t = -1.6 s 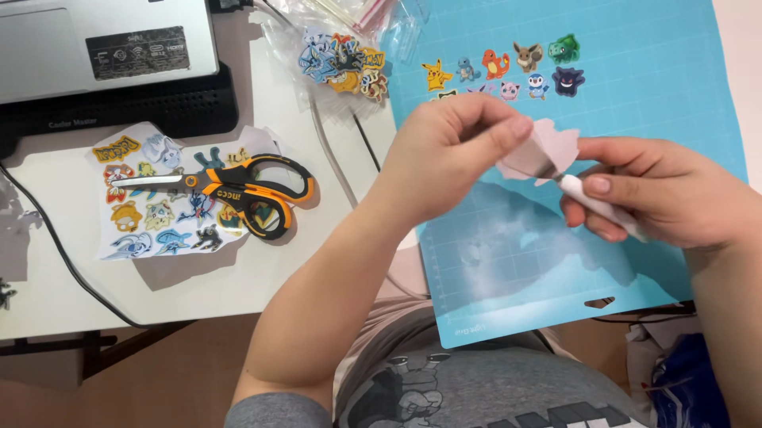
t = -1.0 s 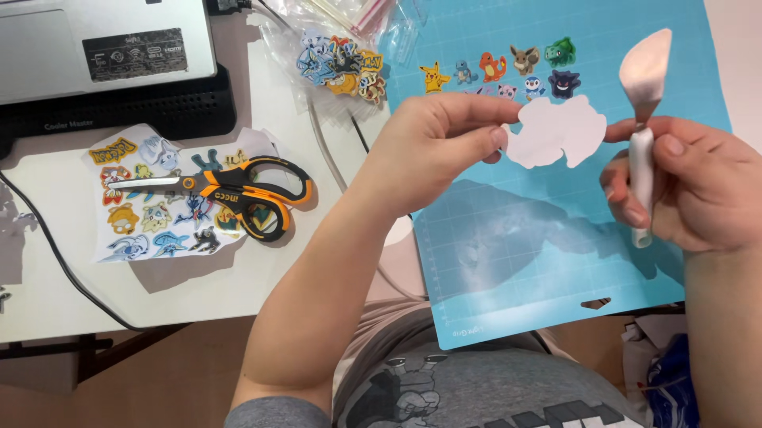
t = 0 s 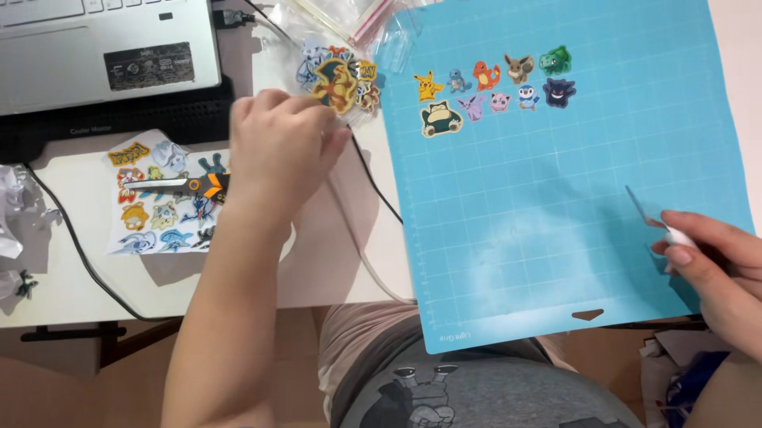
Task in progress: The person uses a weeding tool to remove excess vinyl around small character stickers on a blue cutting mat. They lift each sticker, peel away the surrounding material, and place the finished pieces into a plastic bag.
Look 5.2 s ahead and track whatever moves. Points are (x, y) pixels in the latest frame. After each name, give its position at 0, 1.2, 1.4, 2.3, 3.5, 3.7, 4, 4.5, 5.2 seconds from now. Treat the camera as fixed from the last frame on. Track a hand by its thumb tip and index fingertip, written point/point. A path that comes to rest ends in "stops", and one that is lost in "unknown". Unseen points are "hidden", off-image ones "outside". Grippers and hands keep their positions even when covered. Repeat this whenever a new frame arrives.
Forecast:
white-handled craft spatula: (669, 232) (632, 130) (622, 128) (600, 135) (582, 148) (591, 148) (619, 126) (609, 126) (598, 123)
dark purple Gengar sticker: (558, 92) (558, 92) (558, 92) (558, 92) (527, 123) (528, 129) (443, 105) (335, 76) (335, 76)
left hand: (344, 131)/(325, 135) (526, 145)/(524, 106) (528, 146)/(523, 106) (533, 149)/(526, 102) (543, 126)/(528, 121) (527, 113)/(524, 119) (342, 78)/(332, 66) (563, 218)/(537, 145) (561, 228)/(537, 147)
right hand: (674, 248)/(667, 216) (620, 117)/(605, 121) (633, 121)/(594, 114) (594, 126)/(582, 123) (601, 134)/(540, 133) (617, 138)/(542, 133) (551, 132)/(592, 126) (591, 132)/(566, 116) (600, 148)/(563, 114)

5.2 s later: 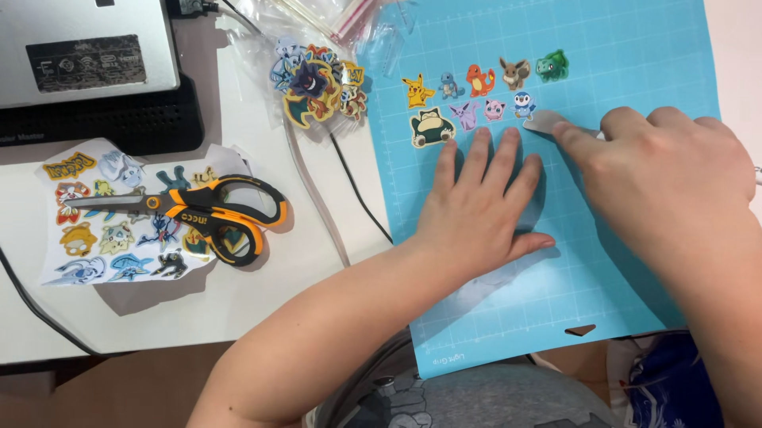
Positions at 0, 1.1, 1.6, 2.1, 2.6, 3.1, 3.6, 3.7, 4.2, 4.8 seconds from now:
white-handled craft spatula: (592, 134) (571, 146) (573, 133) (575, 166) (598, 137) (588, 135) (578, 132) (577, 134) (567, 132) (546, 133)
blue Piplup sticker: (524, 105) (524, 105) (527, 102) (507, 148) (299, 56) (296, 76) stops
left hand: (553, 244)/(530, 159) (547, 245)/(530, 157) (556, 242)/(528, 160) (513, 160)/(515, 132) (295, 65)/(305, 42) (486, 172)/(471, 110) (485, 189)/(475, 132) (486, 193)/(476, 132) (486, 189)/(476, 128) (485, 191)/(472, 120)
right hand: (593, 161)/(555, 124) (566, 154)/(539, 129) (571, 139)/(541, 109) (586, 159)/(524, 155) (621, 138)/(555, 126) (605, 131)/(538, 122) (537, 134)/(549, 127) (539, 138)/(546, 126) (556, 145)/(530, 122) (537, 122)/(511, 110)

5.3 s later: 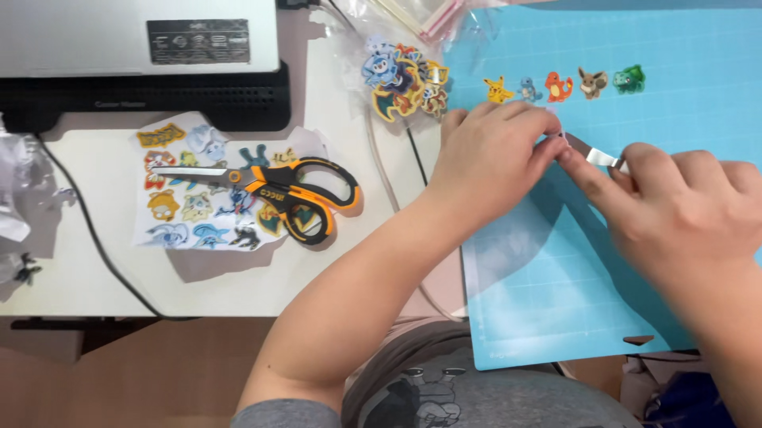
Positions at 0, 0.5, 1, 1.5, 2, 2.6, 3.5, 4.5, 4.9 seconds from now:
white-handled craft spatula: (616, 164) (624, 150) (620, 144) (606, 135) (595, 150) (577, 140) (576, 137) (591, 148) (601, 165)
pink Jigglypuff sticker: (560, 136) (460, 100) (380, 71) stops
lilac Espeon sticker: (548, 112) (548, 112) (548, 112) (548, 112) (548, 112) (548, 112) (548, 112) (550, 114) (539, 135)
left hand: (561, 144)/(550, 140) (351, 81)/(364, 71) (511, 155)/(515, 158) (526, 173)/(522, 144) (524, 177)/(526, 121) (520, 173)/(529, 91) (513, 165)/(524, 113) (534, 167)/(528, 99) (538, 129)/(527, 137)
right hand: (650, 165)/(558, 139) (657, 155)/(582, 144) (598, 142)/(576, 136) (620, 160)/(589, 142) (591, 151)/(568, 136) (627, 161)/(611, 171) (628, 165)/(613, 171) (585, 128)/(561, 121) (623, 164)/(546, 136)

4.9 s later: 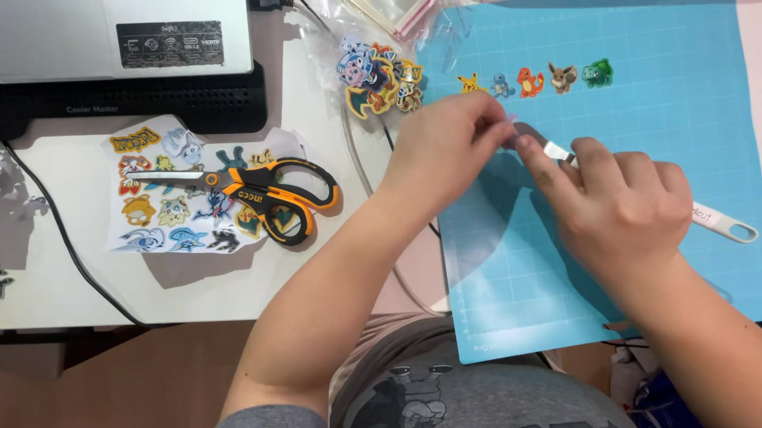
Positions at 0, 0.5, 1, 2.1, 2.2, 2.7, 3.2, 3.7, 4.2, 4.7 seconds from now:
white-handled craft spatula: (569, 158) (543, 136) (531, 118) (533, 116) (534, 115) (525, 116) (522, 130) (641, 123) (642, 132) (517, 130)
lilac Espeon sticker: (510, 131) (360, 53) (355, 70) (355, 70) (355, 70) (355, 70) (355, 70) (355, 70) (355, 70) hidden
Snorlax sticker: (480, 116) (480, 116) (480, 116) (480, 116) (480, 116) (480, 116) (480, 116) (483, 117) (487, 118) (408, 54)
left hand: (509, 126)/(500, 134) (357, 70)/(356, 40) (472, 160)/(466, 127) (452, 138)/(465, 135) (452, 137)/(464, 137) (454, 137)/(464, 137) (456, 133)/(464, 136) (460, 132)/(468, 130) (486, 154)/(474, 126) (411, 50)/(403, 40)
right hand: (590, 157)/(516, 132) (580, 140)/(551, 135) (579, 95)/(535, 115) (583, 90)/(535, 108) (581, 91)/(535, 109) (560, 91)/(525, 114) (527, 122)/(517, 94) (523, 128)/(503, 109) (543, 136)/(500, 132) (567, 134)/(529, 130)

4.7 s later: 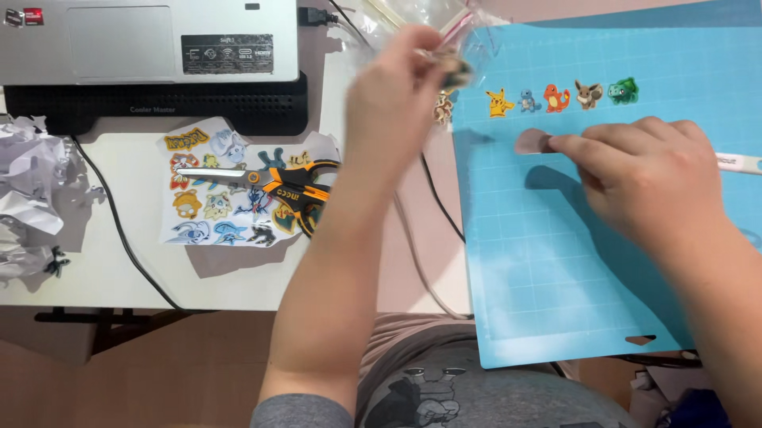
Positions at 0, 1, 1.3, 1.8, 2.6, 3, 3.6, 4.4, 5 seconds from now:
white-handled craft spatula: (548, 141) (673, 98) (674, 87) (660, 69) (663, 79) (661, 90) (643, 96) (675, 84) (681, 123)
Snorlax sticker: (450, 68) (399, 75) stops
green Bulbasaur sticker: (623, 90) (623, 90) (623, 90) (623, 90) (623, 90) (623, 90) (623, 90) (654, 84) (495, 33)
left hand: (451, 63)/(444, 54) (621, 173)/(612, 124) (620, 144)/(615, 88) (623, 141)/(617, 85) (623, 143)/(617, 86) (623, 144)/(617, 86) (624, 145)/(618, 87) (621, 75)/(606, 58) (494, 40)/(501, 18)
right hand: (599, 147)/(560, 142) (740, 99)/(686, 92) (734, 70)/(683, 89) (718, 54)/(673, 66) (707, 56)/(670, 67) (698, 70)/(666, 84) (687, 109)/(649, 99) (727, 105)/(668, 91) outside/(699, 117)

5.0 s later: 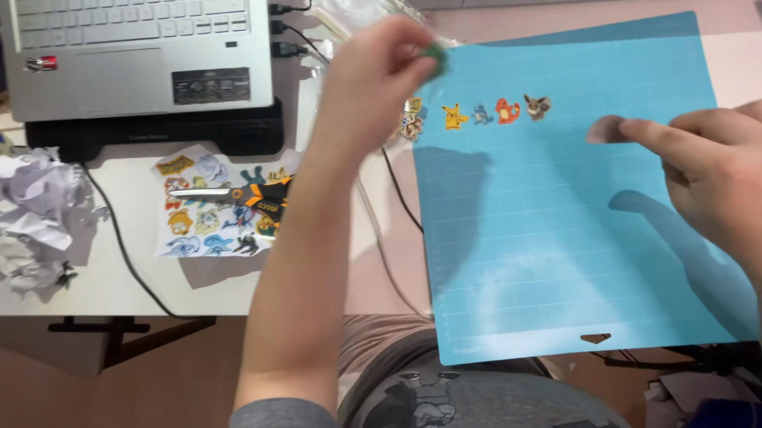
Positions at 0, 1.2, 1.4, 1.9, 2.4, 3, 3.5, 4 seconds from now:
white-handled craft spatula: (614, 128) (564, 121) (563, 120) (560, 123) (559, 123) (556, 123) (667, 190) (687, 182)
green Bulbasaur sticker: (432, 59) (362, 111) stops
left hand: (431, 65)/(434, 47) (540, 183)/(519, 125) (540, 182)/(520, 123) (540, 183)/(519, 123) (541, 184)/(520, 123) (541, 184)/(522, 121) (542, 182)/(521, 122) (538, 133)/(513, 92)
right hand: (694, 129)/(628, 122) (606, 143)/(562, 122) (610, 145)/(564, 125) (600, 152)/(586, 149) (612, 157)/(557, 125) (583, 156)/(565, 133) (571, 149)/(542, 100) (591, 131)/(545, 94)

